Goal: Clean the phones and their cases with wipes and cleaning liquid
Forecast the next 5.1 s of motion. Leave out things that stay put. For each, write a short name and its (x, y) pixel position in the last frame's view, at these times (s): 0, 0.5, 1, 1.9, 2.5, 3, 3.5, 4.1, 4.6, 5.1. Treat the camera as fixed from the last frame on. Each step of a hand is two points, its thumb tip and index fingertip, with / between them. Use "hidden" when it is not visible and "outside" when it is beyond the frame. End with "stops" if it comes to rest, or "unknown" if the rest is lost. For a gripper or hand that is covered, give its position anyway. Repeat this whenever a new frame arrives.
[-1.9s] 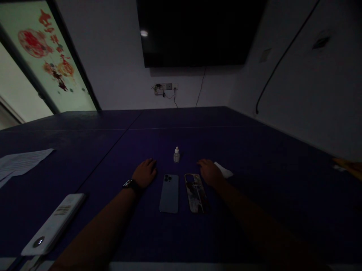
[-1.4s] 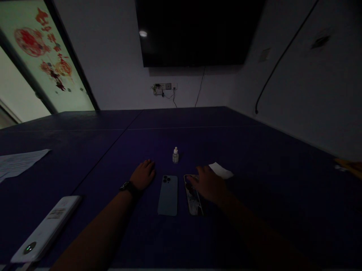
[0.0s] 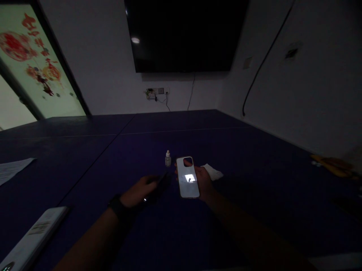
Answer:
blue smartphone: (157, 190) (167, 186) (172, 186) (171, 190) (178, 184) (183, 177) (168, 173) (169, 173) (171, 183) (175, 186)
patterned phone case with white lining: (187, 178) (185, 179) (177, 185) (172, 189) (177, 183) (183, 177) (168, 171) (169, 171) (171, 181) (174, 183)
left hand: (162, 184)/(165, 184) (160, 174)/(170, 180) (165, 175)/(171, 176) (165, 172)/(170, 173) (171, 178)/(176, 175) (181, 196)/(183, 185) (153, 169)/(157, 165) (161, 177)/(165, 168) (171, 190)/(173, 171) (175, 188)/(181, 179)
right hand: (190, 164)/(176, 164) (188, 164)/(178, 171) (181, 169)/(173, 174) (178, 171)/(171, 177) (184, 166)/(177, 171) (192, 162)/(189, 163) (183, 169)/(179, 166) (180, 173)/(177, 166) (174, 185)/(170, 178) (177, 185)/(175, 182)

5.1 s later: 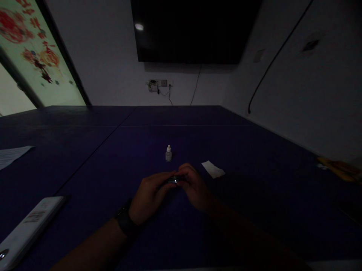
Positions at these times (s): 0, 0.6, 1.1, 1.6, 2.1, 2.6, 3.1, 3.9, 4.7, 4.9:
blue smartphone: (175, 181) (176, 180) (176, 182) (178, 172) (170, 185) (171, 175) (169, 177) stops
patterned phone case with white lining: (175, 179) (176, 176) (176, 180) (178, 172) (170, 185) (171, 175) (169, 177) stops
left hand: (176, 185)/(182, 175) (170, 177)/(176, 171) (173, 183)/(180, 178) (164, 168)/(169, 169) (159, 163)/(166, 170) (162, 170)/(171, 165) (162, 167)/(171, 166) (160, 168)/(171, 168) (160, 168)/(168, 164) (160, 169)/(167, 166)
right hand: (178, 182)/(175, 178) (187, 169)/(184, 168) (176, 178)/(175, 178) (193, 159)/(188, 162) (173, 203)/(167, 176) (170, 178)/(177, 169) (172, 184)/(175, 170) (174, 180)/(177, 172) (171, 181)/(176, 171) (172, 178)/(177, 171)

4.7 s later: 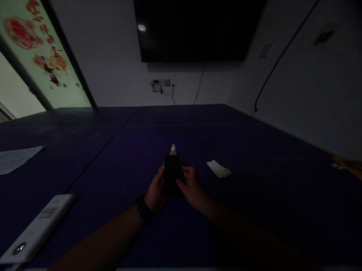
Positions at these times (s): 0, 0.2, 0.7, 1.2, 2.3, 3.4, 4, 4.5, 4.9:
blue smartphone: (173, 176) (173, 176) (171, 171) (165, 173) (177, 174) (176, 169) (173, 176) (170, 181) (173, 180)
patterned phone case with white lining: (173, 176) (173, 176) (172, 171) (164, 173) (177, 174) (176, 169) (173, 176) (170, 181) (173, 180)
left hand: (165, 168)/(173, 164) (165, 168)/(172, 165) (170, 169)/(175, 166) (170, 184)/(169, 161) (172, 188)/(168, 165) (167, 168)/(169, 163) (156, 155)/(166, 159) (160, 159)/(170, 155) (159, 158)/(171, 158)
right hand: (176, 180)/(181, 170) (177, 177)/(182, 170) (176, 178)/(174, 168) (170, 196)/(172, 176) (186, 183)/(185, 166) (183, 171)/(192, 167) (183, 170)/(171, 175) (178, 172)/(165, 180) (179, 170)/(171, 177)

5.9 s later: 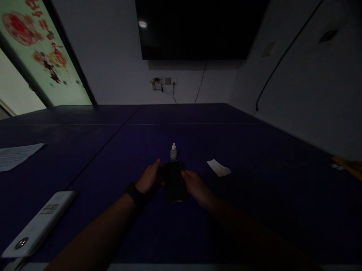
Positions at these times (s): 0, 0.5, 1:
left hand: (162, 159)/(170, 170) (165, 163)/(169, 175) (166, 167)/(164, 177)
right hand: (179, 171)/(178, 180) (177, 177)/(180, 180) (192, 168)/(191, 169)

